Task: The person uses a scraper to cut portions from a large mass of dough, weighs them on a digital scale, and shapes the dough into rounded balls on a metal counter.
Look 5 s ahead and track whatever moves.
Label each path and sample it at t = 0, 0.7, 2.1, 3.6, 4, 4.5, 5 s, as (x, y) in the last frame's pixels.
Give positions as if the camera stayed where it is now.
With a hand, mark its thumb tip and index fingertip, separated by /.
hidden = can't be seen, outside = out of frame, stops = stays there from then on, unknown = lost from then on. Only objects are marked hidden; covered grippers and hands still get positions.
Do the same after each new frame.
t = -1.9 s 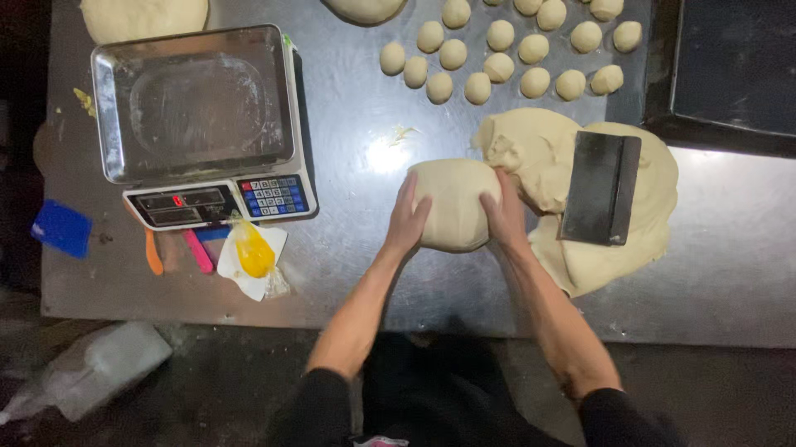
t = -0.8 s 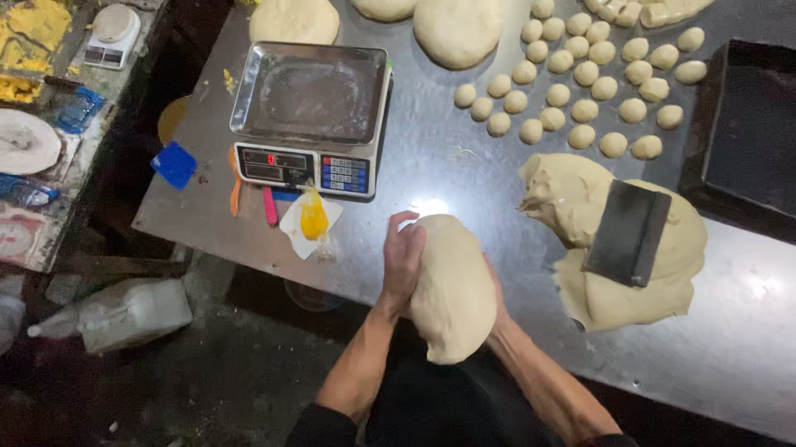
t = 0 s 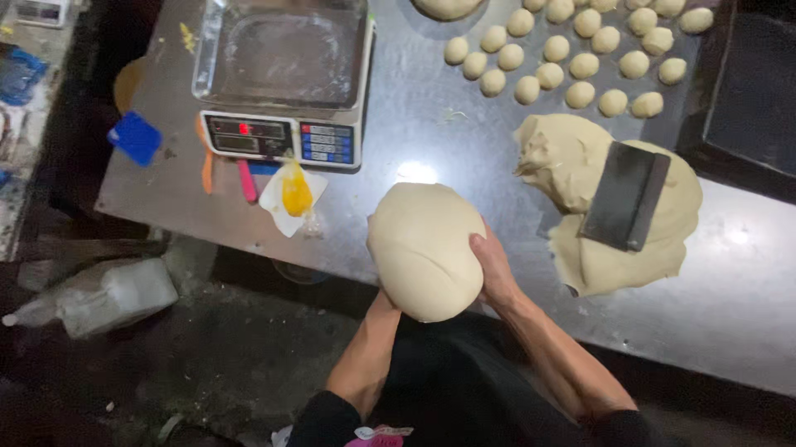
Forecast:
large smooth dough ball: (427, 251) (464, 267) (482, 253) outside outside stops
dark metal dough scraper: (624, 196) (624, 196) (624, 196) (624, 196) (606, 169) (731, 172) (742, 144)
left hand: (414, 221)/(399, 192) (487, 295)/(489, 252) (477, 250)/(481, 220) outside (356, 242)/(362, 233) (476, 186)/(468, 168) (608, 176)/(571, 138)
right hand: (467, 231)/(456, 204) (428, 277)/(430, 245) (438, 259)/(450, 233) outside (604, 168)/(637, 174) (707, 197)/(725, 193) (720, 184)/(725, 180)

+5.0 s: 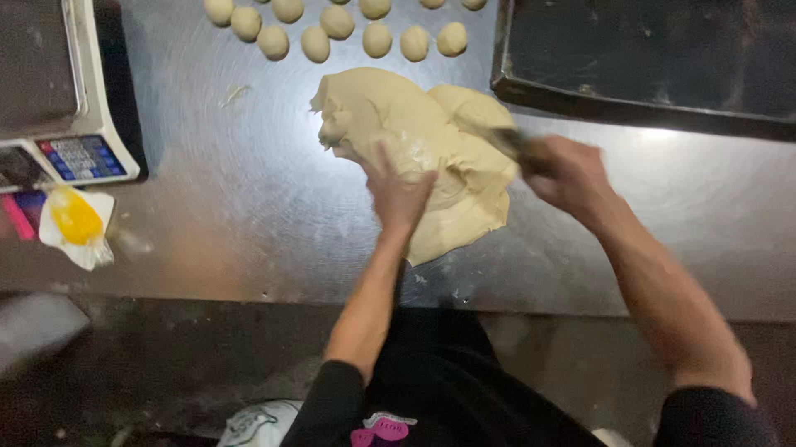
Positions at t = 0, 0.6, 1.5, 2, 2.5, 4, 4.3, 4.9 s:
large dough portion: hidden (441, 220) (398, 261) (422, 271) (164, 161) (14, 59) stops
dark metal dough scraper: (498, 139) (409, 117) (537, 204) (571, 219) (571, 219) (571, 219) (556, 279) (305, 127)
left hand: (425, 176)/(375, 142) (409, 267)/(377, 239) (379, 233)/(357, 198) (405, 247)/(414, 237) (80, 158)/(123, 133) (288, 254)/(262, 220) (293, 236)/(279, 210) (335, 179)/(333, 163)
right hand: (524, 172)/(527, 167) (444, 149)/(444, 125) (534, 202)/(539, 199) (441, 279)/(451, 247) (138, 165)/(152, 101) (459, 109)/(481, 85) (552, 207)/(575, 195) (351, 172)/(339, 115)

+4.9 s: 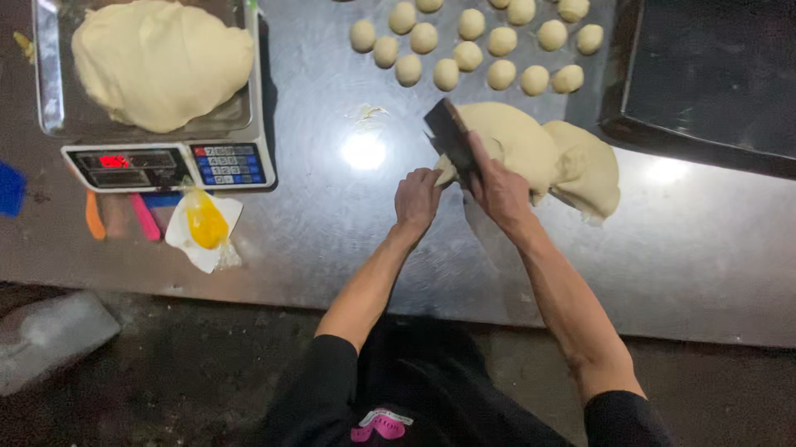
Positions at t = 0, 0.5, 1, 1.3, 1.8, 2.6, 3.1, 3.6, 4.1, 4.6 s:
dark metal dough scraper: (453, 140) (502, 261) (440, 211) (364, 158) (341, 156) (188, 87) (386, 233) (500, 271) (409, 149) (346, 131)
small scrap of dough: (445, 171) (339, 123) (181, 51) stops
small scrap of dough: hidden hidden hidden hidden hidden (166, 112) (284, 120) hidden hidden hidden
left hand: (437, 188)/(437, 174) (272, 89)/(251, 68) (375, 243)/(369, 224) (334, 304)/(332, 291) (298, 280)/(299, 267) (168, 117)/(159, 106) (297, 122)/(276, 107) (495, 138)/(489, 125) (352, 197)/(350, 199) (364, 198)/(374, 199)
right hand: (476, 182)/(483, 133) (509, 276)/(533, 236) (452, 226)/(473, 187) (374, 169)/(388, 131) (352, 167)/(368, 136) (224, 117)/(217, 55) (405, 246)/(414, 206) (512, 284)/(535, 255) (421, 157)/(430, 132) (380, 200)/(382, 185)

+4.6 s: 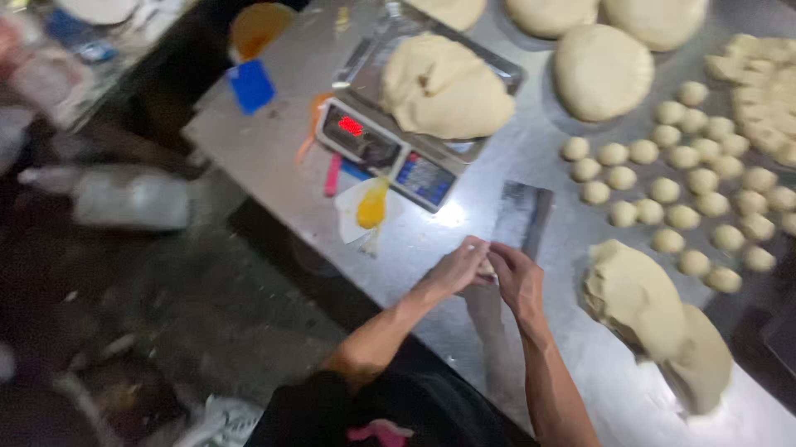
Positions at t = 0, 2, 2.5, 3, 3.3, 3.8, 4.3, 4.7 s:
large dough portion: (445, 87) (636, 225) (512, 311) (558, 341) (555, 335) (530, 330) (554, 352) (590, 334)
left hand: (480, 244)/(482, 248) (339, 93)/(328, 57) (473, 318)/(454, 277) (525, 327)/(547, 299) (524, 361)/(529, 338) (498, 319)/(475, 279) (564, 363)/(539, 340) (537, 338)/(535, 281)
right hand: (493, 252)/(497, 240) (638, 323)/(658, 302) (531, 326)/(556, 312) (613, 343)/(606, 300) (580, 370)/(577, 345) (552, 323)/(579, 297) (589, 357)/(579, 354) (625, 348)/(653, 333)

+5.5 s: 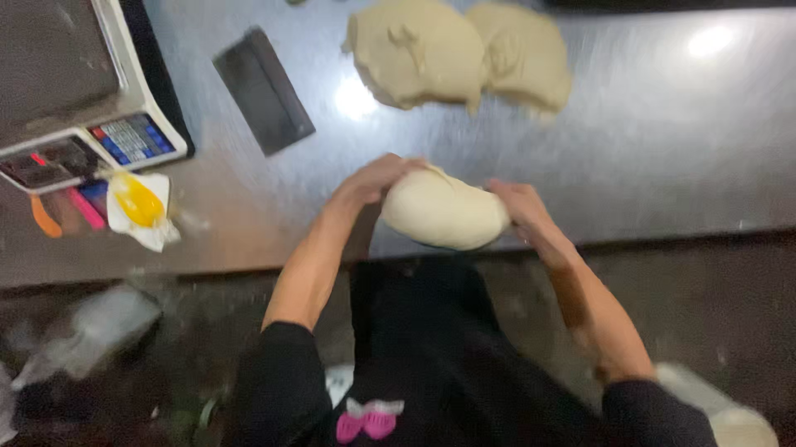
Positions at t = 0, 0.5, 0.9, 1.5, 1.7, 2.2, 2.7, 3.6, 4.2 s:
large dough portion: (444, 209) (457, 209) (411, 248) (325, 243) (291, 267) (388, 245) (433, 231) (426, 201) (427, 188)
left hand: (420, 168)/(423, 181) (422, 157)/(459, 164) (384, 262)/(399, 217) (288, 253)/(304, 209) (293, 272)/(296, 227) (341, 240)/(350, 203) (421, 198)/(386, 185) (470, 218)/(464, 182) (454, 225)/(455, 190)
right hand: (494, 199)/(490, 205) (493, 173)/(467, 159) (433, 260)/(422, 202) (382, 228)/(353, 208) (374, 249)/(350, 214) (483, 202)/(434, 184) (475, 215)/(481, 165) (434, 221)/(435, 184) (410, 247)/(418, 206)

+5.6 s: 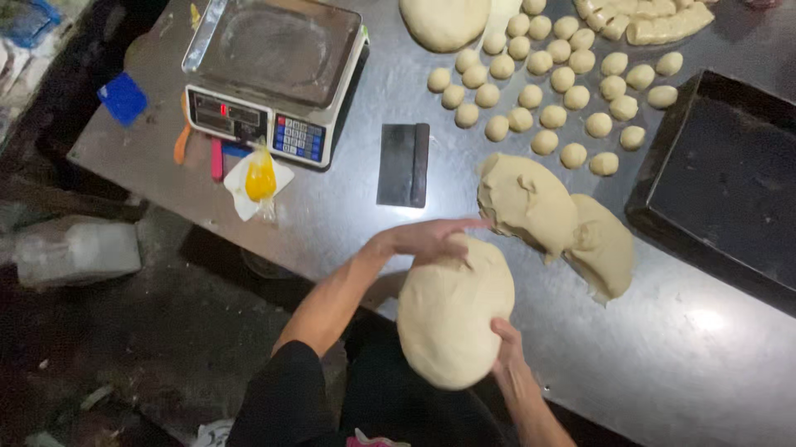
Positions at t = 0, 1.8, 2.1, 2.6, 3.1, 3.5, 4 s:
large dough portion: (455, 310) (460, 251) (460, 251) (460, 251) (518, 301) (426, 164) (388, 113)
dark metal dough scraper: (403, 165) (403, 165) (403, 165) (450, 177) (454, 197) (454, 197) (451, 210)
bag of yellow paste on a white dish: (259, 179) (264, 160) (267, 172) stops
left hand: (465, 244)/(480, 214) (254, 170)/(248, 166) (253, 222)/(249, 202) (379, 258)/(384, 242) (500, 304)/(500, 274) (405, 154)/(400, 135) (381, 158)/(372, 125)
right hand: (497, 319)/(477, 293) (363, 160)/(366, 156) (393, 120)/(421, 101) (474, 203)/(487, 186) (515, 322)/(522, 309) (456, 167)/(459, 159) (451, 219)/(461, 233)

